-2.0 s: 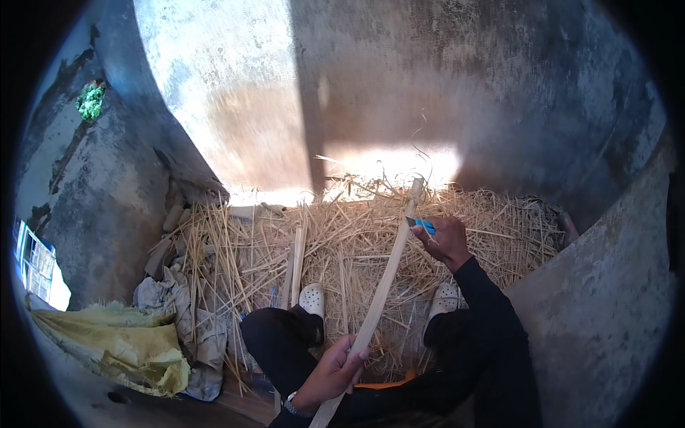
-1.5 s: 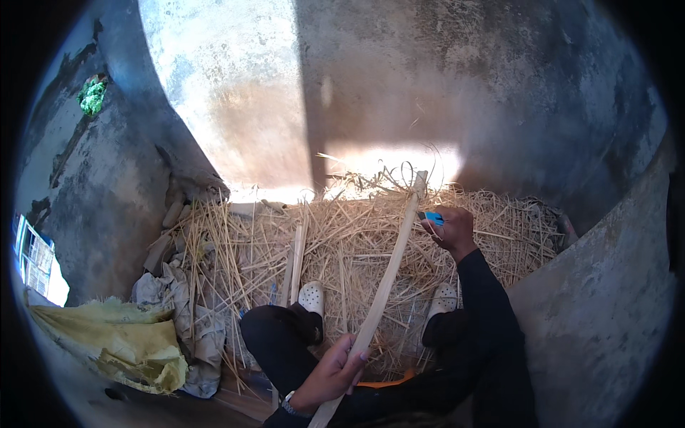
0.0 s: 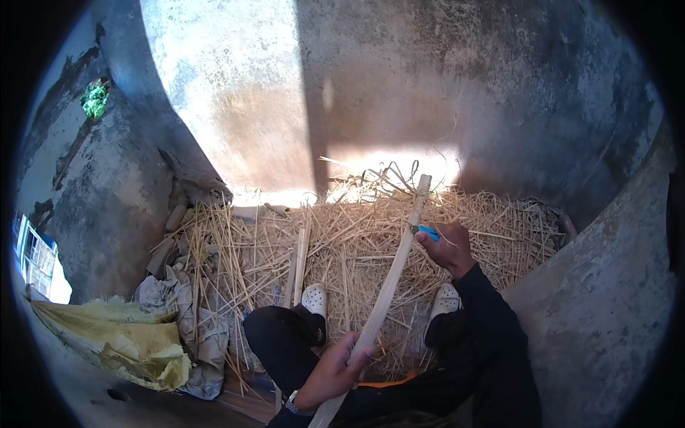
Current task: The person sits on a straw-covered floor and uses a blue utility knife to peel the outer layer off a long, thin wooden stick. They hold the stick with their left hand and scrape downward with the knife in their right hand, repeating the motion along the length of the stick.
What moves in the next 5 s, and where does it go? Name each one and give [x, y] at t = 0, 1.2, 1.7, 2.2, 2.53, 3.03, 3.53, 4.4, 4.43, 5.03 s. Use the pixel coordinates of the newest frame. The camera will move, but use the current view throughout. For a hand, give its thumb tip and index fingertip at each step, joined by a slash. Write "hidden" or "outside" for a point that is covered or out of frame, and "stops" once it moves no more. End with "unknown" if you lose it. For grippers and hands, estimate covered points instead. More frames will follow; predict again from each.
long thin wooden stick: [383, 301] [374, 305] [373, 306] [353, 309] [352, 311] [357, 312] [366, 314] [354, 308] [355, 308] [367, 309]
blue utility knife: [427, 232] hidden [401, 254] [384, 278] [382, 277] [389, 267] [417, 232] [382, 279] [383, 279] [406, 247]
left hand: [372, 350]/[370, 347] [364, 344]/[359, 343] [372, 317]/[382, 323] [353, 307]/[364, 319] [357, 320]/[362, 327] [359, 322]/[367, 330] [368, 325]/[374, 331] [357, 317]/[364, 327] [357, 318]/[363, 328] [366, 329]/[370, 339]
right hand: [412, 238]/[433, 244] [408, 230]/[414, 250] [384, 257]/[388, 269] [371, 288]/[400, 284] [368, 289]/[396, 280] [378, 274]/[404, 264] [401, 228]/[419, 246] [370, 290]/[397, 282] [370, 288]/[398, 279] [392, 252]/[414, 256]

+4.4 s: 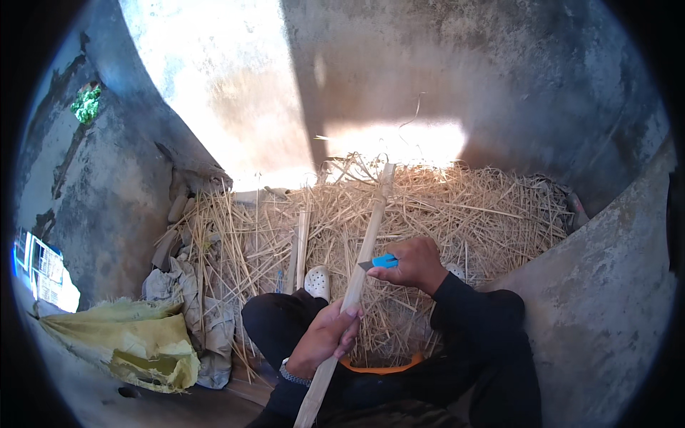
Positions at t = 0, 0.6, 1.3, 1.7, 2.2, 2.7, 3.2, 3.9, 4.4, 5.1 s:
long thin wooden stick: [352, 294] [364, 296] [360, 297] [351, 296] [361, 301] [358, 300] [366, 304] [356, 299] [356, 298] [369, 301]
blue utility knife: [383, 262] [408, 227] [407, 225] [381, 270] [406, 229] [393, 255] [423, 211] [387, 257] [391, 245] [417, 213]
left hand: [354, 305]/[362, 316] [363, 318]/[368, 328] [363, 314]/[370, 319] [355, 308]/[363, 313] [366, 318]/[372, 320] [365, 314]/[371, 315] [373, 319]/[378, 321] [353, 315]/[368, 307] [354, 316]/[369, 307] [366, 325]/[377, 314]
right hand: [370, 271]/[400, 262] [393, 232]/[417, 236] [409, 199]/[420, 237] [367, 281]/[398, 273] [390, 237]/[415, 243] [375, 268]/[405, 257] [406, 211]/[429, 218] [371, 268]/[401, 263] [374, 255]/[402, 253] [400, 215]/[428, 225]

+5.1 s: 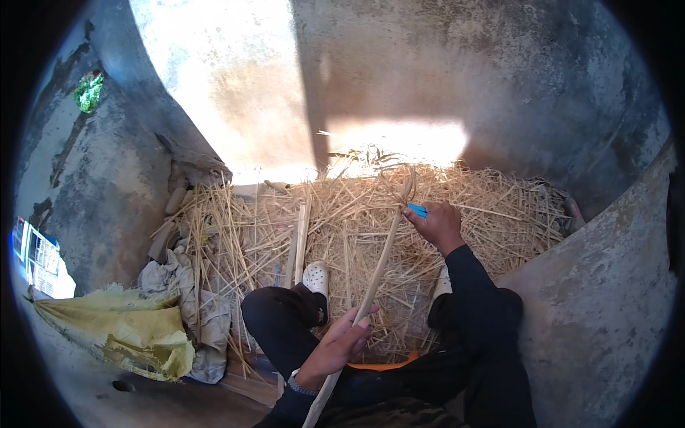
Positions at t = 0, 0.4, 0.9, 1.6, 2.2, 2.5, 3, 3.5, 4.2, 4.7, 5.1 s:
long thin wooden stick: [369, 296] [357, 293] [359, 295] [350, 279] [391, 233] [405, 231] [395, 222] [391, 227] [392, 243] [384, 243] [397, 249]
blue utility knife: [417, 211] [397, 250] [388, 256] [415, 221] [431, 183] [452, 178] [426, 214] [415, 226] [421, 220] [410, 226] [441, 195]
left hand: [366, 320]/[376, 310] [354, 311]/[364, 296] [356, 317]/[355, 290] [348, 301]/[352, 276] [385, 258]/[393, 263] [389, 271]/[390, 280] [379, 258]/[376, 274] [381, 260]/[380, 267] [388, 268]/[386, 283] [379, 279]/[377, 279] [389, 292]/[386, 293]
right hand: [401, 212]/[428, 224] [382, 255]/[410, 260] [372, 267]/[395, 258] [397, 220]/[421, 238] [409, 183]/[417, 193] [435, 176]/[436, 188] [412, 217]/[437, 221] [400, 232]/[429, 235] [405, 223]/[430, 230] [394, 230]/[419, 234] [428, 195]/[450, 208]

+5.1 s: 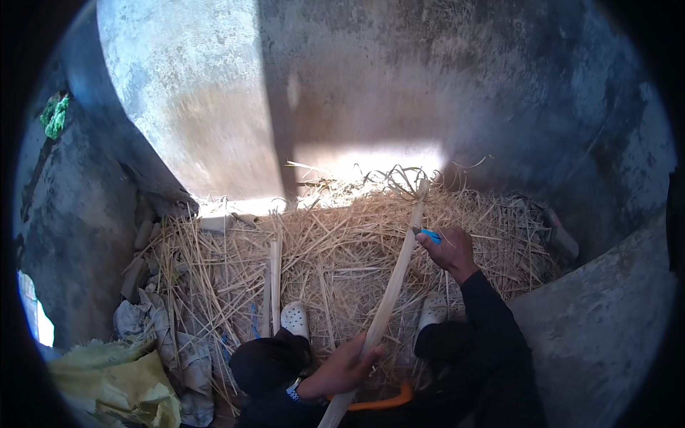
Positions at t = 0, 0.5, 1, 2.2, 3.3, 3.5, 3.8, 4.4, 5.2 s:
long thin wooden stick: [387, 303] [394, 311] [408, 314] [379, 294] [376, 295] [374, 295] [374, 300] [383, 304] [372, 303]
blue utility knife: [429, 235] [443, 224] [450, 234] [408, 263] [412, 269] [406, 265] [401, 269] [433, 233] [407, 258]
left hand: [383, 350]/[379, 347] [384, 366]/[380, 361] [400, 362]/[393, 355] [385, 312]/[384, 286] [381, 310]/[382, 285] [380, 312]/[378, 284] [377, 321]/[375, 293] [383, 334]/[381, 304] [374, 323]/[371, 291]
right hand: [416, 238]/[439, 247] [428, 225]/[445, 234] [433, 229]/[431, 247] [390, 275]/[420, 267] [395, 277]/[423, 277] [390, 271]/[416, 271] [385, 274]/[411, 273] [414, 236]/[436, 251] [393, 263]/[422, 263]

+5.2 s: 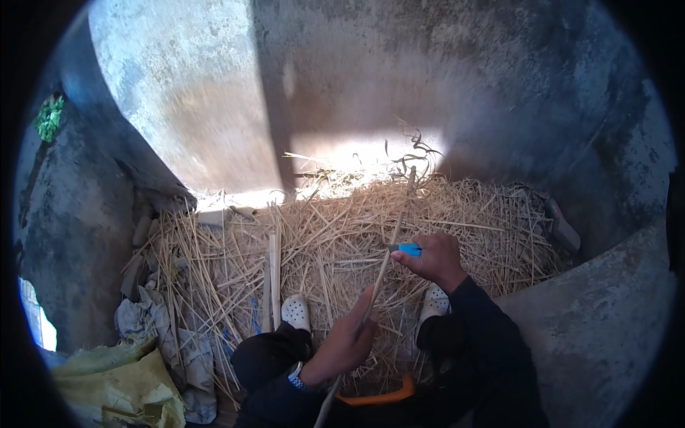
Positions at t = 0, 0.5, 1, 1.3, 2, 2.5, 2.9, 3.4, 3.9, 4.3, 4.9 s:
long thin wooden stick: [372, 296] [375, 299] [373, 295] [370, 296] [377, 299] [389, 304] [385, 304] [379, 301] [370, 296] [371, 297] [373, 305]
blue utility knife: [408, 249] [412, 242] [423, 247] [404, 254] [409, 249] [437, 220] [439, 220] [417, 241] [399, 264] [417, 236] [430, 228]
left hand: [374, 318]/[371, 285] [376, 321]/[372, 289] [373, 320]/[374, 294] [373, 319]/[373, 291] [380, 330]/[379, 299] [390, 337]/[389, 306] [384, 331]/[384, 303] [375, 330]/[373, 292] [367, 329]/[365, 287] [365, 329]/[364, 288] [375, 324]/[373, 286]
right hand: [393, 255]/[422, 255] [396, 246]/[422, 249] [403, 252]/[429, 256] [389, 262]/[419, 262] [390, 259]/[419, 259] [418, 218]/[444, 231] [420, 216]/[444, 238] [398, 252]/[426, 255] [382, 279]/[414, 269] [399, 246]/[427, 245] [425, 210]/[433, 239]

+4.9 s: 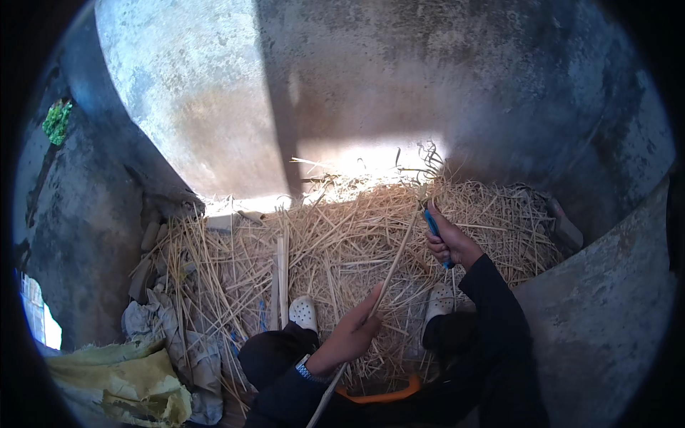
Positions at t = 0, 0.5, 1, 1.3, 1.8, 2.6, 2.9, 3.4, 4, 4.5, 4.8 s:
blue utility knife: [432, 227] [406, 267] [412, 244] [403, 261] [430, 227] [423, 237] [408, 260] [402, 270] [413, 240] [408, 250] [412, 241]
left hand: [381, 318]/[379, 281] [371, 304]/[377, 277] [374, 314]/[375, 284] [372, 314]/[373, 286] [373, 313]/[377, 288] [376, 322]/[377, 295] [374, 322]/[374, 295] stops
right hand: [428, 209]/[436, 238] [394, 277]/[422, 272] [397, 250]/[423, 252] [391, 260]/[417, 259] [413, 230]/[437, 241] [404, 248]/[428, 250] [389, 271]/[416, 262] [389, 274]/[419, 271] [401, 243]/[427, 244] [392, 260]/[421, 255] [397, 250]/[426, 243]

